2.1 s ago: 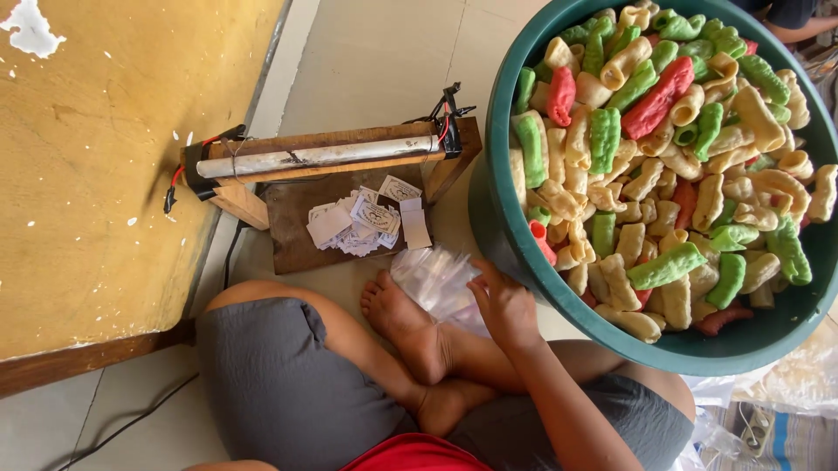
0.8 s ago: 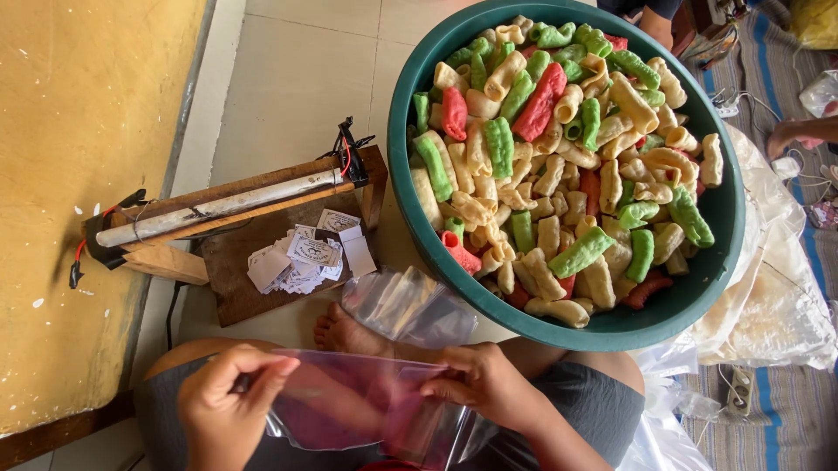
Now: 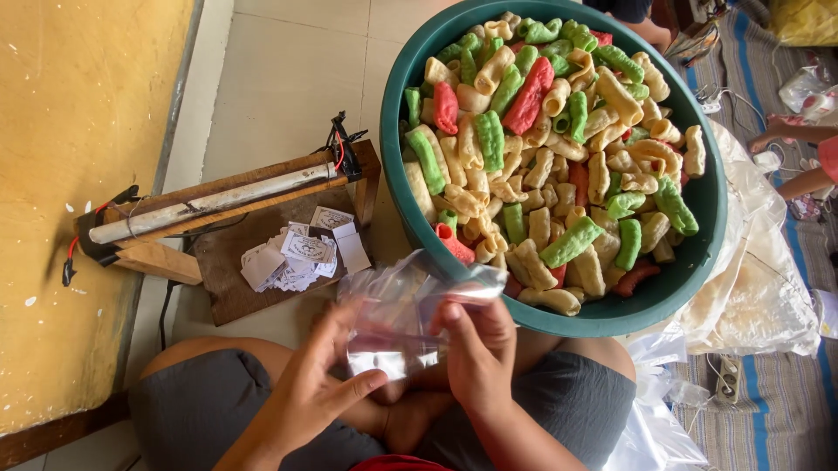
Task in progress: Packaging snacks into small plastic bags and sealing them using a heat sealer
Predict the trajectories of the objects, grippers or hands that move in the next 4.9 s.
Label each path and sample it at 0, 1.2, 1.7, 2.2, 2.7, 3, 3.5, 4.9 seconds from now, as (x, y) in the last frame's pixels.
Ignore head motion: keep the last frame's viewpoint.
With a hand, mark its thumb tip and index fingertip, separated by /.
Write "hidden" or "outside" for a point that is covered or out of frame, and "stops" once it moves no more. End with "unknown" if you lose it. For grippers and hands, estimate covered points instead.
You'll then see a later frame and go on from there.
small clear plastic bag: (399, 327) (376, 387) (341, 356) (423, 329) (389, 338) (373, 338) (416, 342) (393, 329)
left hand: (380, 383)/(359, 309) (358, 382)/(343, 335) (302, 354)/(312, 355) (379, 330)/(396, 333) (350, 339)/(367, 341) (337, 343)/(354, 341) (380, 346)/(397, 347) (376, 305)/(389, 297)
right hand: (448, 312)/(446, 309) (502, 324)/(496, 317) (646, 128)/(658, 118) (604, 172)/(602, 160) (562, 131)/(548, 102) (583, 182)/(578, 142) (513, 121)/(532, 42) (410, 364)/(385, 325)

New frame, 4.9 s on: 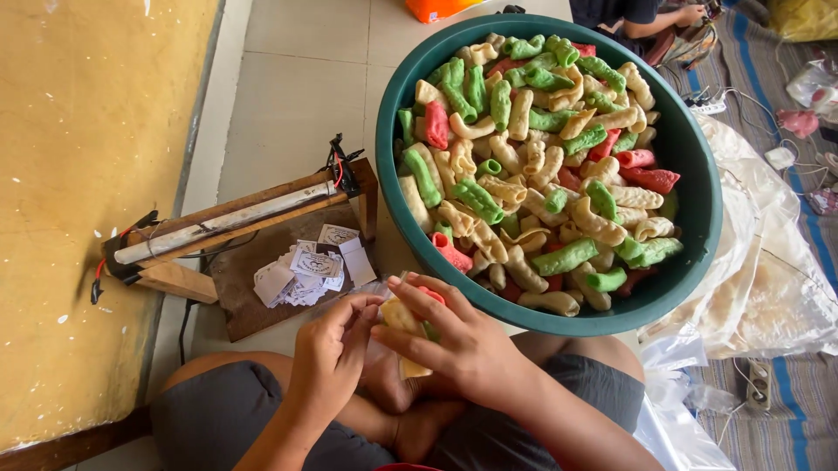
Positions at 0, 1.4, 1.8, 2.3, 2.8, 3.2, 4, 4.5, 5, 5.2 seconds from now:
small clear plastic bag: (390, 334) (378, 317) (361, 322) (396, 261) (407, 294) (391, 303) (318, 300) (327, 311) (339, 314) (339, 313)
bunch of red, green and beige tube snacks: (411, 314) (394, 297) (348, 315) (393, 262) (393, 298) (374, 313) (334, 333) (348, 340) stops
left hand: (373, 311)/(385, 303) (371, 312)/(381, 283) (408, 357)/(421, 326) (465, 396)/(451, 390) (402, 331)/(377, 273) (382, 337)/(370, 283) (335, 334)/(353, 297) (347, 336)/(360, 309) (356, 345)/(365, 317) (359, 352)/(368, 337)
right hand: (403, 364)/(379, 328) (386, 369)/(380, 318) (400, 353)/(400, 358) (448, 292)/(440, 284) (429, 297)/(423, 283) (436, 287)/(432, 286) (570, 130)/(565, 113) (608, 125)/(603, 110) (585, 145)/(608, 119) (579, 148)/(591, 136)

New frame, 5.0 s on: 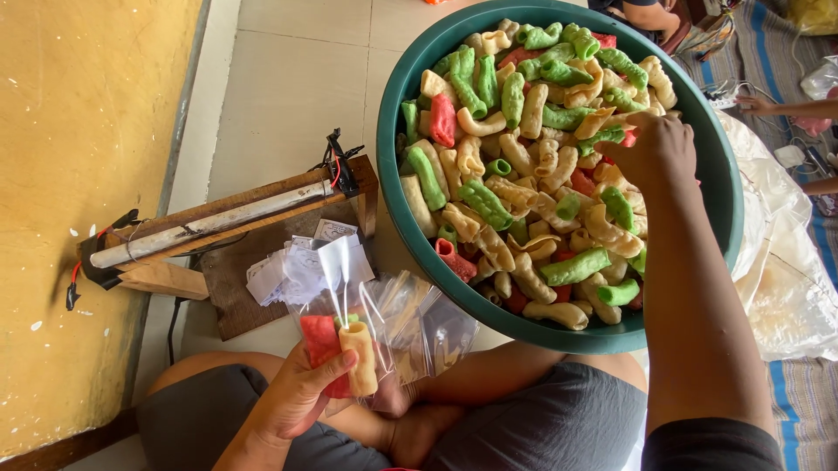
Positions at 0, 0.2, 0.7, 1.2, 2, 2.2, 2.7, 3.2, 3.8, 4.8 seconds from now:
small clear plastic bag: (334, 321) (334, 324) (332, 324) (336, 325) (367, 315) (349, 336) (318, 336) (273, 324) (280, 320) (308, 375)
bunch of red, green and beige tube snacks: (339, 353) (345, 355) (343, 356) (343, 357) (350, 344) (341, 358) (280, 359) (267, 342) (270, 340) (288, 410)
bunch of green and beige tube snacks: hidden hidden hidden (579, 150) (377, 319) (368, 314) (315, 335) (286, 314) (290, 310) (334, 360)
white printed paper label: (335, 230) (335, 230) (335, 230) (335, 230) (335, 230) (335, 230) (335, 230) (335, 230) (317, 233) (297, 409)
left hand: (352, 355)/(362, 322) (355, 367)/(364, 348) (346, 349)/(358, 340) (346, 352)/(357, 342) (373, 362)/(353, 301) (366, 374)/(348, 310) (315, 375)/(291, 324) (303, 344)/(282, 323) (301, 343)/(280, 313) (309, 447)/(304, 327)
right hand: (600, 143)/(626, 117) (594, 147)/(607, 134) (602, 202)/(620, 181) (593, 164)/(575, 139) (407, 300)/(390, 292) (358, 402)/(351, 356) (354, 283)/(362, 288) (344, 244)/(332, 220) (312, 236)/(311, 232) (351, 399)/(339, 400)

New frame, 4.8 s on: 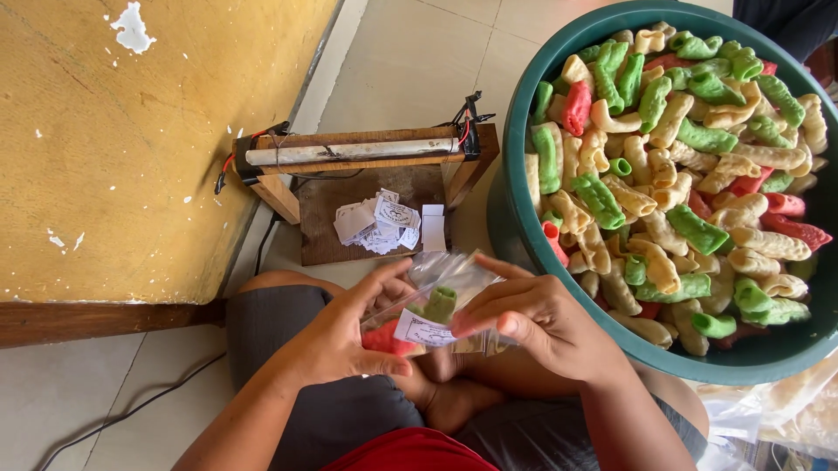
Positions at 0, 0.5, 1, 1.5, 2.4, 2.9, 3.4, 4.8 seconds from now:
small clear plastic bag: (426, 307) (420, 291) (399, 280) (361, 301) (397, 286) (395, 232) (400, 221) (398, 219)
bunch of red, green and beige tube snacks: (390, 335) (393, 302) (375, 282) (350, 301) (380, 290) (388, 244) (391, 233) (389, 230)
bunch of green and beige tube snacks: (440, 305) (423, 286) (394, 290) (363, 299) (403, 289) (401, 236) (409, 221) (406, 220)
white printed paper label: (424, 330) (415, 314) hidden hidden hidden (386, 259) (397, 262) (395, 259)
left hand: (406, 373)/(415, 268) (417, 348)/(407, 272) (344, 290)/(358, 287) (331, 317)/(334, 314) (345, 289)/(350, 277) (360, 225)/(360, 223) (359, 175)/(359, 183) (356, 174)/(356, 181)
right hand: (490, 332)/(453, 336) (478, 306)/(473, 289) (446, 306)/(429, 299) (410, 324)/(403, 319) (455, 281)/(440, 265) (440, 201)/(440, 204) (439, 164)/(442, 169) (438, 163)/(441, 166)

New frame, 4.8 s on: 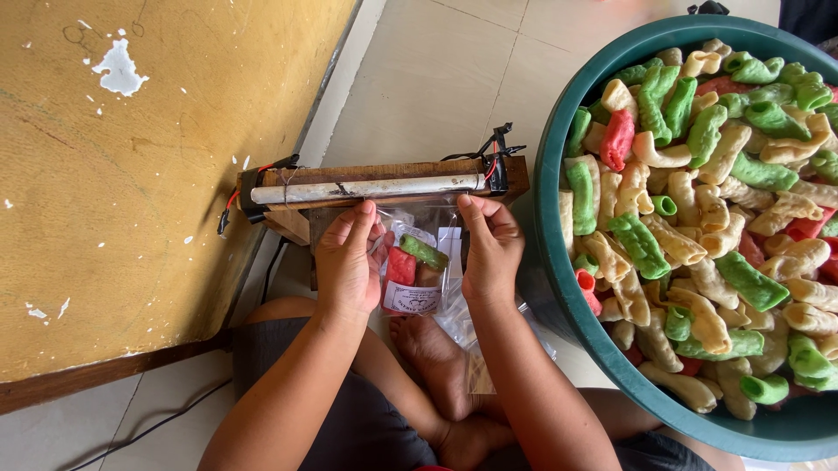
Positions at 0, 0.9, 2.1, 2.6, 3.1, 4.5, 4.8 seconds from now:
small clear plastic bag: (415, 255) (422, 368) hidden hidden hidden hidden hidden
small clear plastic bag: hidden hidden (492, 344) (501, 409) (492, 393) (495, 318) (493, 358)
bunch of red, green and beige tube snacks: (405, 267) (401, 387) hidden hidden hidden hidden hidden
bunch of green and beige tube snacks: (424, 256) (427, 368) hidden hidden hidden hidden hidden
left hand: (370, 205)/(370, 211) (372, 369)/(378, 366) (121, 424)/(175, 393) (479, 366)/(484, 360) (489, 374)/(485, 374) (425, 345)/(426, 331) (496, 418)/(484, 400)
right hand: (460, 196)/(464, 199) (460, 350)/(452, 350) (481, 419)/(481, 376) (494, 419)/(522, 351) (503, 413)/(485, 381) (555, 370)/(576, 361) (487, 410)/(498, 396)

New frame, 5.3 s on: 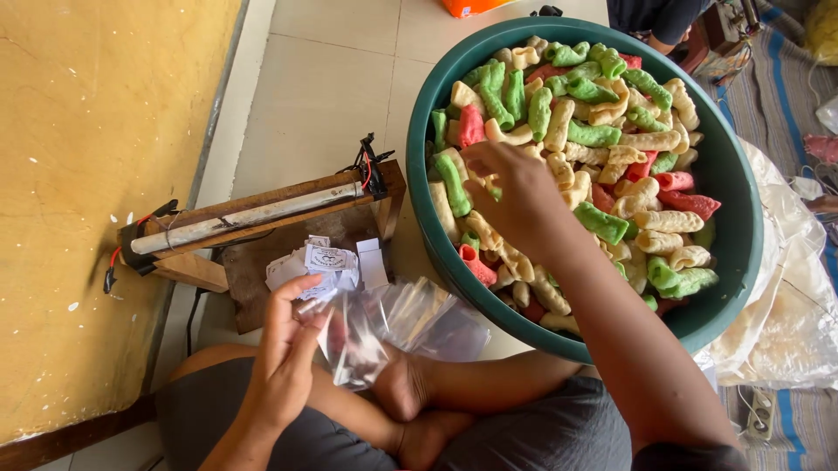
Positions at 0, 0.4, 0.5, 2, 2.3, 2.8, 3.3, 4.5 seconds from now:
small clear plastic bag: (347, 338) (358, 339) (363, 339) (388, 330) (410, 332) (397, 334) (380, 334) (348, 365)
bunch of green and beige tube snacks: hidden (456, 177) (456, 176) (430, 350) (448, 343) (422, 347) (402, 337) (337, 364)
left hand: (322, 320)/(324, 287) (333, 324)/(345, 294) (335, 325)/(348, 294) (396, 315)/(404, 304) (411, 353)/(419, 312) (402, 346)/(408, 313) (391, 352)/(391, 313) (424, 386)/(437, 348)
right hand: (471, 182)/(471, 160) (446, 193)/(467, 154) (446, 196)/(460, 157) (437, 380)/(431, 338) (449, 366)/(453, 320) (436, 382)/(426, 361) (422, 395)/(415, 366) (402, 407)/(409, 405)

